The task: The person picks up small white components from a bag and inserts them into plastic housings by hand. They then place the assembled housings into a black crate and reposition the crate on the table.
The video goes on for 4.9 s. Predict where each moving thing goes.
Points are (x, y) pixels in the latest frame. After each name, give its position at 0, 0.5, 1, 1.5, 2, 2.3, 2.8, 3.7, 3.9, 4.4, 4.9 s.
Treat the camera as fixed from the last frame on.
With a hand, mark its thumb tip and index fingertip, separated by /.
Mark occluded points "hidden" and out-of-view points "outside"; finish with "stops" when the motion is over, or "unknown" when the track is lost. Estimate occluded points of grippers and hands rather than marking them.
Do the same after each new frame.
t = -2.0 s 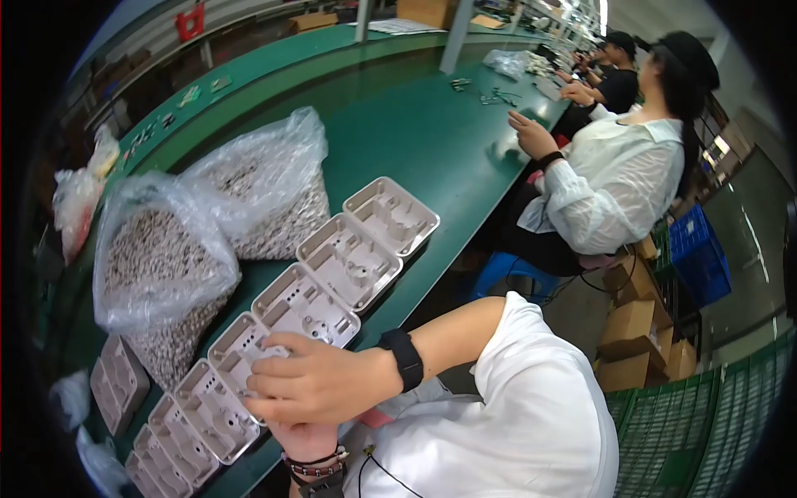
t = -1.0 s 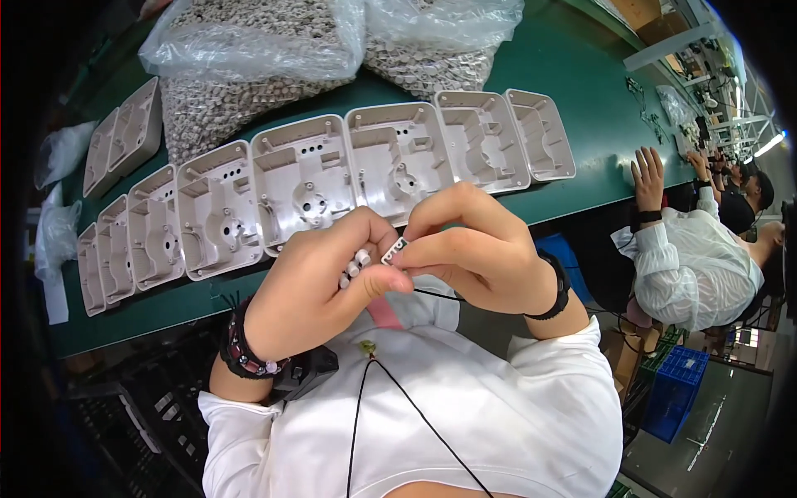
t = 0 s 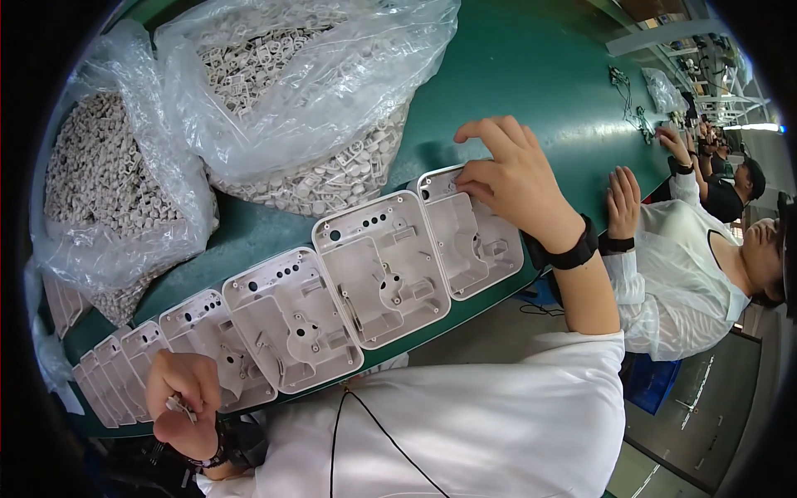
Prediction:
handful of small white button strips: (181, 406) (173, 405) (281, 400) (261, 389) (237, 406) (223, 417) (147, 417) (200, 424) (197, 420) (193, 416) (186, 412)
small white button strip: hidden hidden hidden (315, 371) (311, 397) (381, 233) hidden hidden hidden hidden hidden
left hand: (152, 439)/(191, 394) (137, 433)/(185, 393) (237, 427)/(306, 380) (313, 388)/(307, 360) (319, 405)/(309, 394) (280, 430)/(254, 381) (140, 433)/(135, 381) (238, 445)/(179, 416) (234, 438)/(175, 409) (221, 430)/(172, 403) (210, 423)/(167, 396)
right hand: (469, 188)/(474, 185) (493, 178)/(475, 176) (339, 385)/(298, 362) (338, 364)/(314, 372) (333, 403)/(318, 389) (398, 259)/(396, 254) (402, 216)/(391, 214) (403, 206)/(401, 203) (405, 211)/(408, 208) (405, 209)/(409, 204) (399, 221)/(397, 215)

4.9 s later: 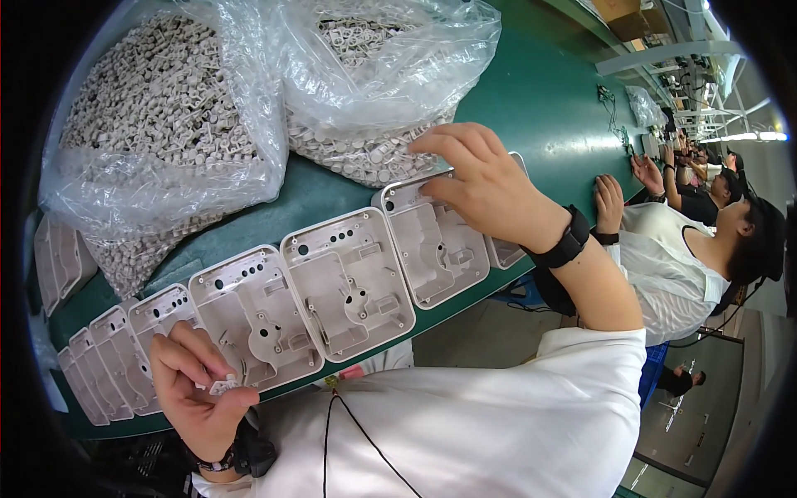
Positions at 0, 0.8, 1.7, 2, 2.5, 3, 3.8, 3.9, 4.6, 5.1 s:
handful of small white button strips: (224, 385) (269, 377) (194, 395) (184, 382) (172, 364) (197, 400) hidden hidden (151, 394) hidden
small white button strip: hidden (306, 384) (352, 228) hidden hidden hidden hidden hidden hidden hidden
small white button strip: hidden hidden hidden hidden hidden (233, 396) (238, 384) (245, 288) hidden hidden
left hand: (260, 392)/(194, 369) (350, 430)/(297, 366) (230, 404)/(198, 381) (158, 457)/(142, 447) (192, 376)/(187, 351) (228, 389)/(217, 381) (239, 398)/(223, 380) (207, 390)/(191, 379) (141, 386)/(130, 382) (139, 422)/(123, 345)
right hand: (441, 200)/(438, 194) (331, 380)/(309, 378) (377, 257)/(371, 248) (365, 235)/(365, 227) (363, 240)/(339, 230) (252, 394)/(221, 385) (275, 381)/(247, 382) (273, 305)/(260, 295) (241, 295)/(224, 283) (176, 367)/(153, 366)

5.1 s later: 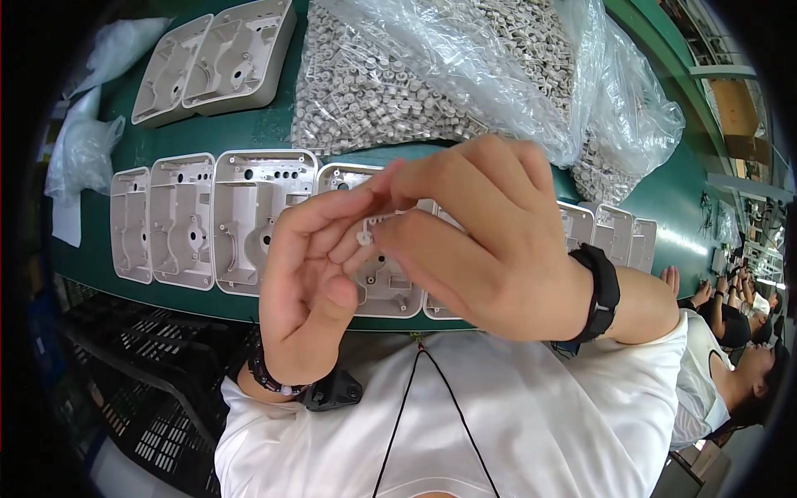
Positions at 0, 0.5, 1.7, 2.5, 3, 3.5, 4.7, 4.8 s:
small white button strip: (371, 232) hidden (404, 186) hidden hidden hidden hidden hidden
left hand: (348, 298)/(354, 189) (174, 262)/(198, 184) (381, 227)/(365, 179) (512, 297)/(502, 237) (543, 162)/(580, 177) (592, 272)/(612, 288) (606, 277)/(603, 264) (605, 277)/(602, 264)
right hand: (406, 252)/(403, 235) (394, 197)/(394, 189) (454, 171)/(445, 156) (585, 75)/(580, 64) (601, 228)/(618, 205) (587, 337)/(597, 320) (642, 228)/(648, 224) (631, 231)/(636, 228)

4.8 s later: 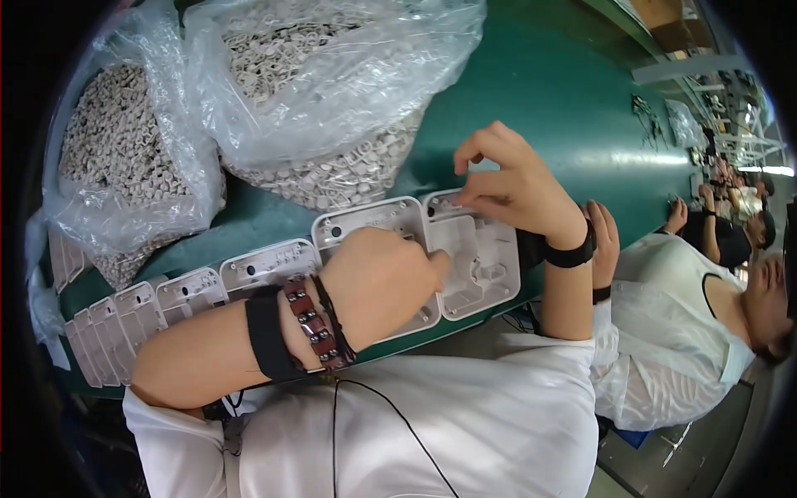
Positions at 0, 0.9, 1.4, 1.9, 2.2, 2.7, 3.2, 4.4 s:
left hand: (433, 287)/(417, 273) (430, 296)/(418, 281) (412, 319)/(430, 281) (403, 300)/(435, 263) (405, 301)/(438, 261) (398, 306)/(430, 262) (390, 312)/(405, 256) (156, 348)/(273, 306)
right hand: (470, 201)/(469, 196) (469, 218)/(462, 215) (481, 215)/(459, 214) (472, 215)/(453, 211) (467, 216)/(462, 212) (469, 219)/(466, 212) (462, 216)/(457, 214) (251, 385)/(237, 374)

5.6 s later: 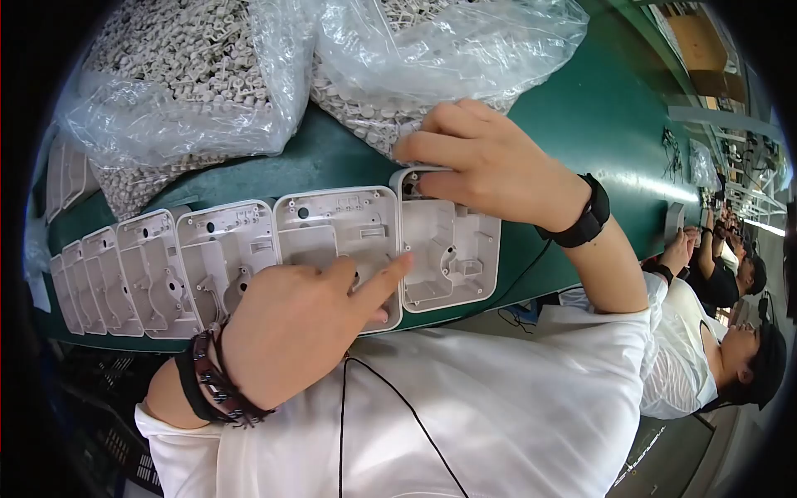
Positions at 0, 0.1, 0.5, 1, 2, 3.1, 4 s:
handful of small white round buttons: hidden hidden hidden (175, 355) (173, 281) hidden hidden
left hand: (372, 325)/(395, 268) (369, 316)/(396, 258) (360, 303)/(369, 232) (95, 304)/(256, 295) (118, 192)/(188, 217) (276, 374)/(279, 366) (283, 337)/(291, 287)
right hand: (449, 192)/(439, 182) (445, 193)/(434, 184) (472, 179)/(457, 176) (468, 200)/(452, 194) (221, 328)/(180, 309) (306, 381)/(290, 383) (349, 217)/(333, 212)

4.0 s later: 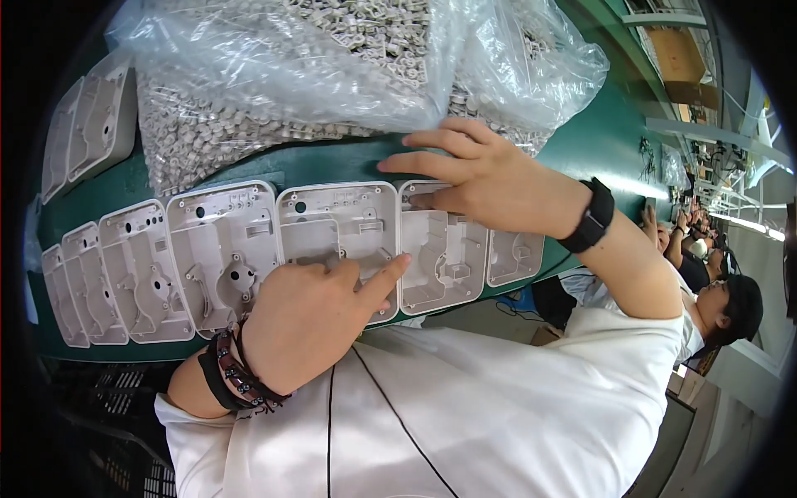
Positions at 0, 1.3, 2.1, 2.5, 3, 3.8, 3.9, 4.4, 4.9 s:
handful of small white round buttons: hidden hidden hidden (133, 337) (150, 313) hidden hidden hidden hidden
small white round button: hidden hidden hidden hidden hidden (176, 213) (202, 191) (210, 198) (218, 204)
left hand: (376, 316)/(392, 266) (284, 298)/(278, 293) (293, 312)/(288, 268) (77, 317)/(151, 241) (61, 288)/(154, 204) (175, 279)/(168, 256) (191, 282)/(172, 254) (208, 296)/(181, 249) (210, 296)/(184, 248)
right hand: (443, 203)/(429, 199) (312, 305)/(300, 295) (327, 207)/(321, 198) (248, 286)/(212, 264) (179, 289)/(159, 265) (190, 237)/(174, 221) (208, 208)/(200, 195) (223, 209)/(217, 198) (223, 219)/(207, 204)

